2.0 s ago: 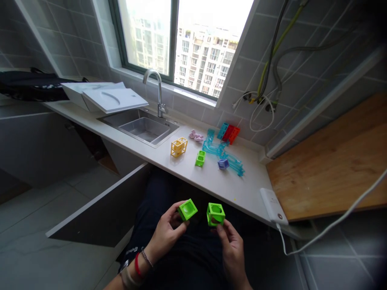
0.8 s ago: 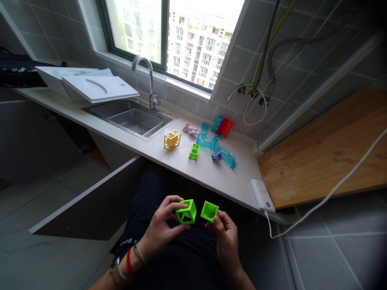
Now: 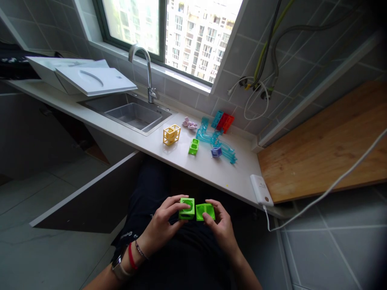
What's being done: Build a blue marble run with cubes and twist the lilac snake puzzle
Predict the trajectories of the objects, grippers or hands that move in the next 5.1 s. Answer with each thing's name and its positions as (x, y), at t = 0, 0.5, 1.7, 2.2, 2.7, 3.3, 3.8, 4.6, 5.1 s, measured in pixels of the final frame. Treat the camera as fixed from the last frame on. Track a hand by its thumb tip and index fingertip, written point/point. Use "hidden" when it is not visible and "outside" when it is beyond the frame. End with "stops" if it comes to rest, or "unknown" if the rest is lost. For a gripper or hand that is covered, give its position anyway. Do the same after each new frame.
green cube: (187, 209) (189, 210) (183, 211) (181, 214) (191, 208) (213, 194) (226, 171) (224, 172) (232, 182)
green cube: (205, 212) (203, 211) (197, 213) (196, 215) (206, 208) (221, 188) (233, 167) (230, 168) (232, 173)
green cube: (195, 143) (195, 143) (195, 143) (195, 143) (195, 143) (195, 143) (195, 143) (194, 147) (219, 168)
green cube: (193, 150) (193, 150) (193, 150) (193, 150) (193, 150) (193, 150) (193, 150) (191, 154) (211, 172)
left hand: (184, 217)/(190, 209) (184, 217)/(192, 212) (188, 222)/(185, 195) (189, 226)/(189, 207) (199, 220)/(197, 201) (189, 197)/(188, 192) (190, 165)/(188, 163) (197, 151)/(193, 150) (225, 168)/(217, 170)
right hand: (205, 214)/(206, 203) (200, 219)/(204, 200) (195, 223)/(201, 204) (194, 227)/(200, 207) (203, 219)/(200, 209) (223, 193)/(219, 184) (233, 170)/(231, 163) (231, 171)/(230, 165) (238, 173)/(231, 167)

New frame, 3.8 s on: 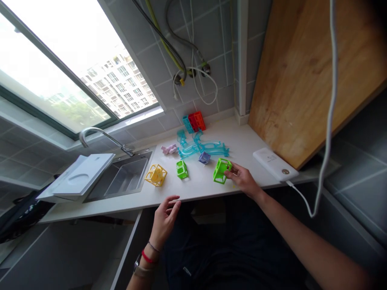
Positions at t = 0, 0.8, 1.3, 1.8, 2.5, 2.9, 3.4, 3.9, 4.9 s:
green cube: (220, 176) (220, 179) (234, 184) (235, 185) (244, 193) (245, 193) (239, 186) (238, 186) (232, 184)
green cube: (224, 167) (223, 169) (228, 173) (226, 175) (237, 181) (238, 180) (237, 175) (238, 176) (234, 175)
green cube: (181, 166) (180, 173) (209, 181) (217, 182) (227, 187) (228, 188) (225, 172) (224, 173) (224, 168)
green cube: (183, 173) (181, 182) (204, 194) (209, 190) (218, 193) (218, 195) (213, 187) (206, 183) (216, 176)
left hand: (180, 202)/(179, 198) (182, 178)/(180, 178) (211, 182)/(207, 187) (221, 182)/(213, 187) (231, 177)/(225, 176) (230, 176)/(225, 173) (212, 173)/(213, 174) (199, 169)/(204, 171) (214, 170)/(215, 171)
right hand: (224, 172)/(222, 163) (224, 174)/(222, 165) (232, 171)/(224, 167) (231, 172)/(223, 168) (232, 178)/(225, 173) (231, 178)/(224, 173) (235, 166)/(232, 167) (235, 166)/(231, 168) (234, 165)/(228, 162)

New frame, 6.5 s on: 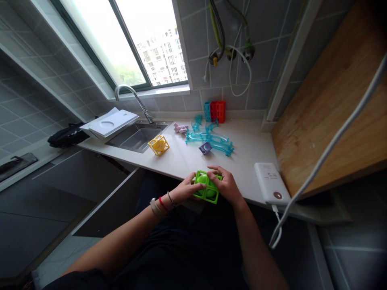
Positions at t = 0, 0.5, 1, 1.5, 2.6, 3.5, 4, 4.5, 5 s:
green cube: (212, 195) (214, 197) (215, 197) (200, 180) hidden (145, 175) (220, 119) (238, 126) (230, 125)
green cube: (215, 182) (215, 184) (216, 184) (199, 166) (173, 221) (152, 163) (229, 110) (245, 119) (241, 120)
green cube: (203, 178) (203, 180) (203, 181) (187, 168) (170, 214) (156, 163) (226, 111) (241, 119) (236, 121)
green cube: (199, 192) (201, 195) (201, 195) (189, 183) (165, 224) (150, 176) (223, 119) (238, 126) (234, 128)
left hand: (207, 185)/(204, 177) (211, 192)/(209, 180) (210, 189)/(206, 181) (195, 174)/(196, 168) (161, 233)/(178, 206) (152, 192)/(153, 174) unknown
right hand: (209, 174)/(208, 168) (210, 176)/(208, 169) (211, 175)/(207, 169) (211, 176)/(206, 170) (196, 177)/(201, 177) (156, 171)/(159, 158) (229, 113)/(232, 107) (245, 120)/(247, 114) (233, 115)/(236, 108)

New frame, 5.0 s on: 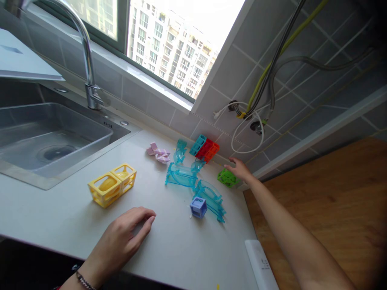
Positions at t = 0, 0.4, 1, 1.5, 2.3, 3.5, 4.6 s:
green cube: (229, 182) (229, 182) (229, 182) (229, 182) (224, 171) (217, 163) (221, 163)
green cube: (232, 176) (232, 176) (232, 176) (232, 176) (226, 165) (219, 157) (224, 158)
green cube: (225, 172) (225, 172) (225, 172) (225, 172) (221, 163) (216, 157) (218, 155)
green cube: (221, 178) (221, 178) (221, 178) (221, 178) (218, 169) (212, 161) (215, 161)
right hand: (225, 166)/(227, 158) (211, 150)/(213, 139) (210, 149)/(208, 141) (211, 149)/(215, 140) (225, 169)/(225, 161) (216, 162)/(221, 154) (206, 232)/(206, 222)

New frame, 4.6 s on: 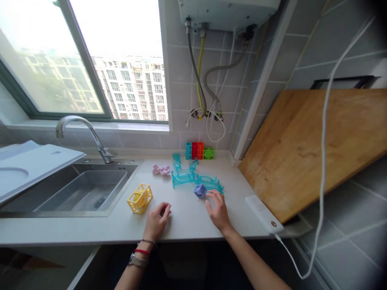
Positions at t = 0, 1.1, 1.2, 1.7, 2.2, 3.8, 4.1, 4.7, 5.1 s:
yellow double cube block: (140, 198) (140, 201) (144, 199) (198, 212) (220, 164) hidden (219, 154) stops
left hand: (171, 208)/(171, 211) (144, 204)/(127, 195) (147, 202)/(134, 196) (194, 217)/(191, 201) (182, 210)/(183, 205) (181, 212)/(183, 212) stops
right hand: (208, 204)/(206, 198) (207, 203)/(204, 205) (207, 203)/(204, 205) (203, 210)/(199, 196) (218, 166)/(217, 161) unknown

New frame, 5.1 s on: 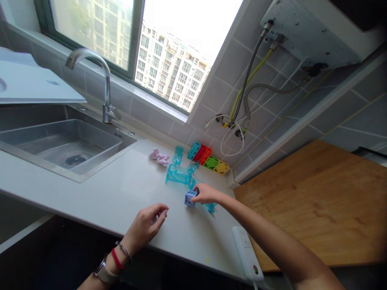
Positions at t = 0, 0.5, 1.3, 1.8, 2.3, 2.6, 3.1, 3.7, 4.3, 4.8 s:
purple-blue cube: (190, 198) (203, 181) (223, 177) (225, 180) (224, 177) (225, 177) (225, 177) (225, 175) (225, 175) (231, 173)
right hand: (191, 202)/(194, 195) (206, 186)/(206, 178) (223, 182)/(225, 173) (224, 181)/(225, 178) (225, 178)/(227, 177) (224, 177)/(226, 176) (226, 178)/(226, 177) (226, 176)/(229, 174) (224, 177)/(227, 174) (207, 180)/(205, 184)

